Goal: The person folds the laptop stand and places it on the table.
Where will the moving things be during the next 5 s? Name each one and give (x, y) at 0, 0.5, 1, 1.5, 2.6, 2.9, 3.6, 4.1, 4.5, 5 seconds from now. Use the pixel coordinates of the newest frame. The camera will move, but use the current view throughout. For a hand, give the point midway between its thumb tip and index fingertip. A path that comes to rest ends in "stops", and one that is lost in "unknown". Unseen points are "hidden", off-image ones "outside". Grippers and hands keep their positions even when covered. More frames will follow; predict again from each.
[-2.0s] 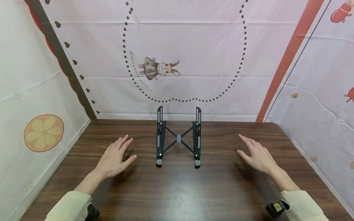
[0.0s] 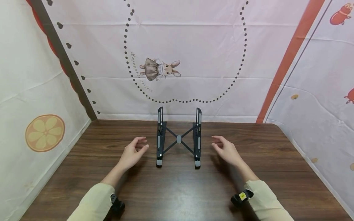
left hand: (144, 142) (150, 140) (155, 141) (156, 142) (161, 142) (160, 142) (161, 142) (162, 142) stops
right hand: (211, 141) (203, 139) (198, 141) (197, 141) (201, 142) stops

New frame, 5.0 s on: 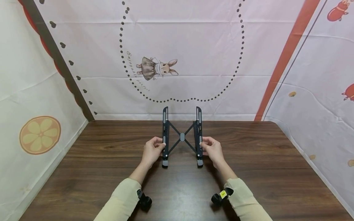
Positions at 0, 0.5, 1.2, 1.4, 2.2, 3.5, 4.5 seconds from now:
left hand: (162, 143) (164, 144) (166, 143) (166, 143) (169, 144) (174, 145) (178, 145)
right hand: (198, 142) (197, 142) (196, 142) (195, 142) (191, 143) (188, 143) (187, 144)

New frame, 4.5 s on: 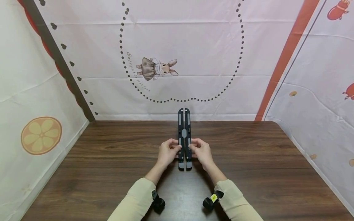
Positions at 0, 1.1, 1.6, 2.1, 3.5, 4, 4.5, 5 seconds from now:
left hand: (178, 145) (181, 145) (180, 145) (180, 146) (184, 165) (184, 165) (179, 163) (176, 162)

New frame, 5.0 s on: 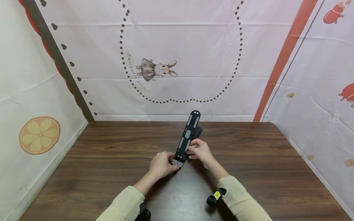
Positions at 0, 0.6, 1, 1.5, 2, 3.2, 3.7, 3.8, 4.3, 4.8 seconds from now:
left hand: (175, 162) (175, 162) (174, 162) (168, 159) (164, 157) (160, 157) (161, 157) (161, 157) (160, 155) (158, 154)
right hand: (186, 147) (186, 147) (186, 148) (185, 146) (194, 131) (200, 122) (200, 122) (200, 123) (201, 124) (201, 126)

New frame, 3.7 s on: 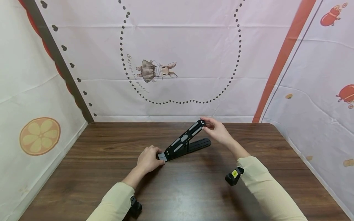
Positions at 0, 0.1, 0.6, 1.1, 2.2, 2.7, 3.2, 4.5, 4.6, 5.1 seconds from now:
left hand: (161, 157) (161, 157) (160, 156) (157, 154) (155, 149) (154, 146) (154, 143) (165, 143) stops
right hand: (200, 123) (200, 123) (200, 125) (200, 127) (199, 129) (197, 130) stops

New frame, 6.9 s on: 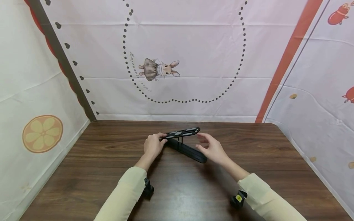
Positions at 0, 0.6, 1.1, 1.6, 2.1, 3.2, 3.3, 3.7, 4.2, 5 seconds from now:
left hand: (165, 137) (165, 137) (165, 137) (165, 137) (165, 138) (166, 137) (166, 137) (168, 136) (169, 135) (172, 134)
right hand: (195, 140) (196, 149) (197, 155) (199, 158) (199, 158) (200, 161) (199, 162) (199, 164) (199, 167) (198, 170)

